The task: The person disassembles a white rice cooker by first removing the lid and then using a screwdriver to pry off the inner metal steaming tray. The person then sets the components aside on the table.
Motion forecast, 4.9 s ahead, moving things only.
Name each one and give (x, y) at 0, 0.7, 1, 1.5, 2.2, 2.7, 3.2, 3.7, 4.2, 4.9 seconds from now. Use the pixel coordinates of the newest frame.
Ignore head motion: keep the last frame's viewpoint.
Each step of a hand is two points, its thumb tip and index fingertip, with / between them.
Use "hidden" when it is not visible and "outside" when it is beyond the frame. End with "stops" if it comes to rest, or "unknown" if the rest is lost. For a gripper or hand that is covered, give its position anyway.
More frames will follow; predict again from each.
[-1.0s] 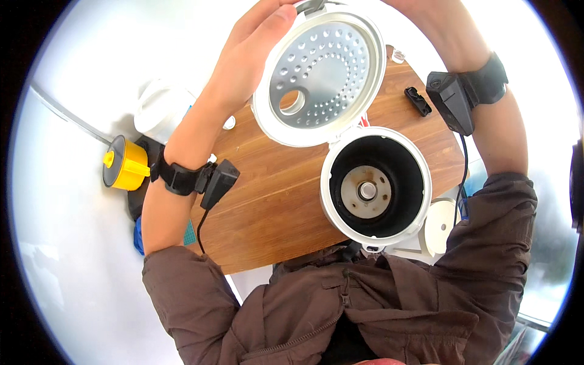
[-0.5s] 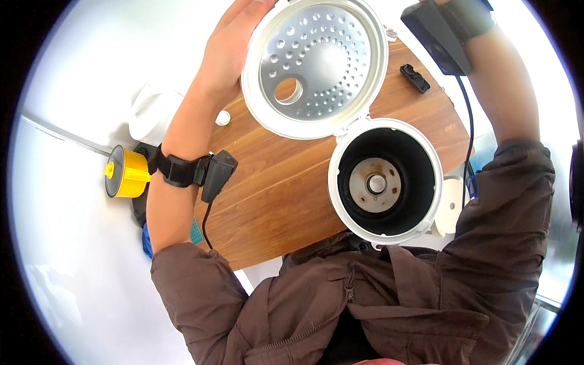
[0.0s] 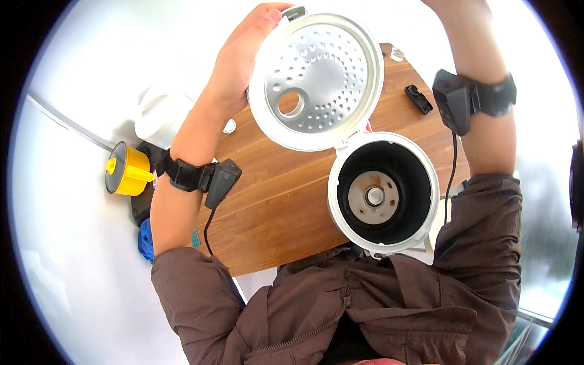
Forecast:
round white cooker lid with dimpled metal plate: (316, 80) (313, 82) (312, 82) (299, 85) (315, 81) (311, 82) (313, 81) (314, 80) (304, 90) (258, 70)
left hand: (285, 8)/(305, 13) (270, 16)/(300, 15) (270, 16)/(301, 14) (263, 18)/(290, 15) (274, 7)/(298, 12) (263, 21)/(288, 16) (260, 19)/(287, 14) (264, 19)/(290, 14) (246, 30)/(273, 28) (196, 45)/(207, 26)

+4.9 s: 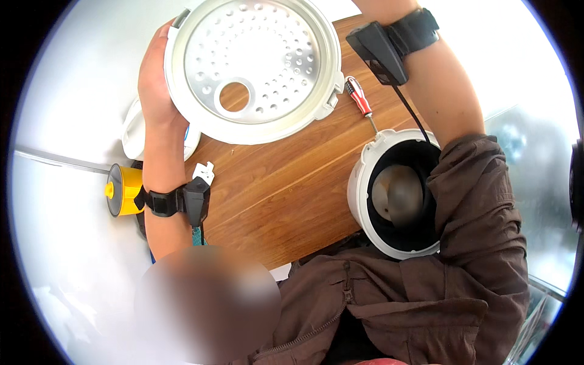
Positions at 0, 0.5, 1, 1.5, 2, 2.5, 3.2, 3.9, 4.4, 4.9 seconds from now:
round white cooker lid with dimpled metal plate: (253, 60) (234, 89) (251, 131) (254, 140) (255, 140) (253, 148) (254, 153) (254, 155) (254, 154) (254, 146)
white rice cooker body with black interior: (401, 193) (401, 193) (401, 193) (404, 192) (377, 98) (333, 65) (328, 62) stops
grey-handled flat screwdriver: hidden hidden hidden (423, 136) (378, 41) (343, 1) (395, 45) (389, 43) (411, 4) (409, 104)
red and white screwdriver: (362, 104) (362, 104) (362, 104) (362, 104) hidden hidden hidden (381, 33) hidden hidden
left hand: (175, 40)/(186, 18) (146, 79)/(164, 55) (180, 133)/(194, 112) (193, 140)/(209, 122) (200, 141)/(215, 123) (203, 149)/(215, 133) (202, 153)/(214, 139) (204, 154)/(215, 141) (202, 155)/(211, 142) (227, 177)/(219, 148)

